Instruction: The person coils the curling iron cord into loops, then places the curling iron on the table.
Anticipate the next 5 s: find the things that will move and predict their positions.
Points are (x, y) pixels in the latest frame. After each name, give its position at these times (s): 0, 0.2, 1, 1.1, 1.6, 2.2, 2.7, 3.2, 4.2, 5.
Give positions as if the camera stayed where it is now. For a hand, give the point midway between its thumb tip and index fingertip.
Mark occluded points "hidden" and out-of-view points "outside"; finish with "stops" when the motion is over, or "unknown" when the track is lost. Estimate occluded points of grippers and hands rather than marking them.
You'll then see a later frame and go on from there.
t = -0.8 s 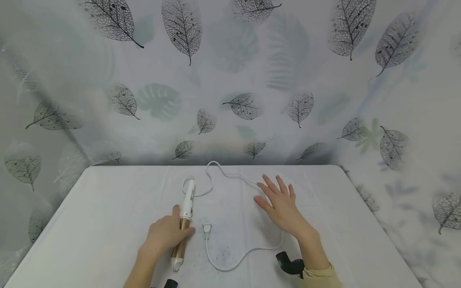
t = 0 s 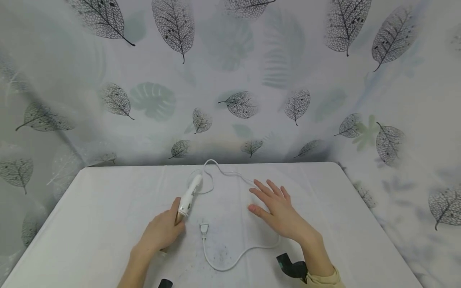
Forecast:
white and gold curling iron with cord: (182, 213) (185, 208) (201, 208) (202, 207) (202, 205) (197, 201) (193, 201) (195, 209) (198, 218) (195, 204)
left hand: (182, 210) (185, 207) (202, 213) (203, 213) (202, 210) (198, 205) (192, 209) (195, 218) (197, 229) (195, 215)
right hand: (251, 199) (249, 201) (245, 213) (243, 213) (231, 212) (232, 215) (239, 207) (242, 202) (247, 198) (242, 204)

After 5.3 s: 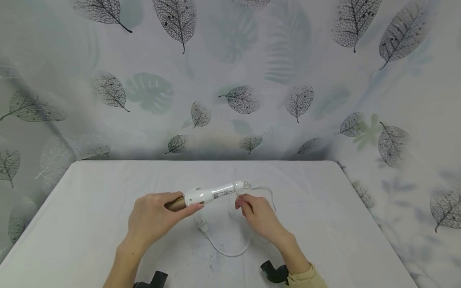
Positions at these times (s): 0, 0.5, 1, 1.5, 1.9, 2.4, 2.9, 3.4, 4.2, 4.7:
white and gold curling iron with cord: (191, 198) (188, 196) (181, 193) (183, 194) (187, 199) (191, 206) (194, 211) (193, 215) (197, 212) (194, 205)
left hand: (194, 209) (193, 199) (185, 196) (187, 203) (189, 211) (187, 218) (188, 224) (189, 226) (195, 224) (195, 216)
right hand: (239, 207) (236, 211) (240, 204) (241, 206) (240, 206) (242, 198) (246, 197) (246, 198) (245, 197) (239, 200)

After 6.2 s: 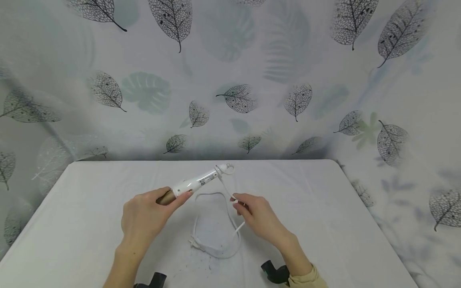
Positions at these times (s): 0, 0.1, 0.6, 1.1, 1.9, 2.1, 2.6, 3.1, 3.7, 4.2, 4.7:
white and gold curling iron with cord: (178, 191) (176, 190) (173, 188) (175, 189) (185, 201) (189, 206) (193, 215) (199, 222) (200, 221) (197, 217) (191, 202)
left hand: (182, 201) (181, 198) (174, 201) (178, 199) (184, 215) (186, 219) (191, 226) (194, 231) (197, 233) (197, 229) (193, 213)
right hand: (235, 203) (233, 204) (239, 203) (241, 195) (241, 199) (242, 198) (239, 200) (238, 201) (243, 198) (240, 197) (238, 205)

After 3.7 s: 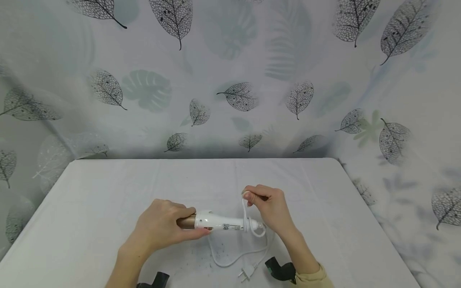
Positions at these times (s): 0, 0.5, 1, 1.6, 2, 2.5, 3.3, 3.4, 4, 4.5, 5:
white and gold curling iron with cord: (201, 220) (198, 216) (192, 201) (187, 196) (183, 193) (179, 190) (181, 193) (181, 194) (186, 201) (189, 208) (192, 213)
left hand: (198, 232) (198, 227) (194, 212) (190, 206) (184, 206) (179, 203) (187, 201) (187, 204) (183, 214) (186, 221) (188, 224)
right hand: (244, 197) (241, 196) (239, 204) (232, 204) (230, 203) (233, 202) (235, 201) stops

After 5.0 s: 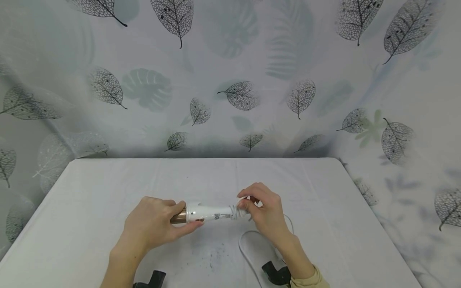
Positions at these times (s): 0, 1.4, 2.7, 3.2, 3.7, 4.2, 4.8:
white and gold curling iron with cord: (192, 213) (198, 216) (191, 197) (185, 193) (183, 194) stops
left hand: (189, 224) (199, 224) (194, 210) (184, 207) (191, 199) (187, 199) (189, 203)

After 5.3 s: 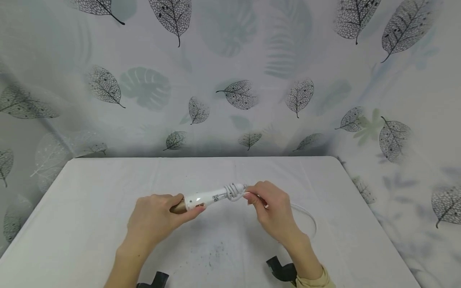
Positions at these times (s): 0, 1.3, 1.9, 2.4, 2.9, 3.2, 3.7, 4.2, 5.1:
white and gold curling iron with cord: (191, 202) (198, 217) (201, 221) (202, 219) (197, 213) (196, 210) (195, 207) (193, 201) (186, 196)
left hand: (187, 216) (196, 228) (197, 232) (202, 229) (198, 222) (195, 219) (194, 215) (190, 214) (189, 208)
right hand: (246, 197) (241, 204) (248, 206) (248, 201) (248, 193) (245, 192) (244, 191) (243, 191) (232, 195)

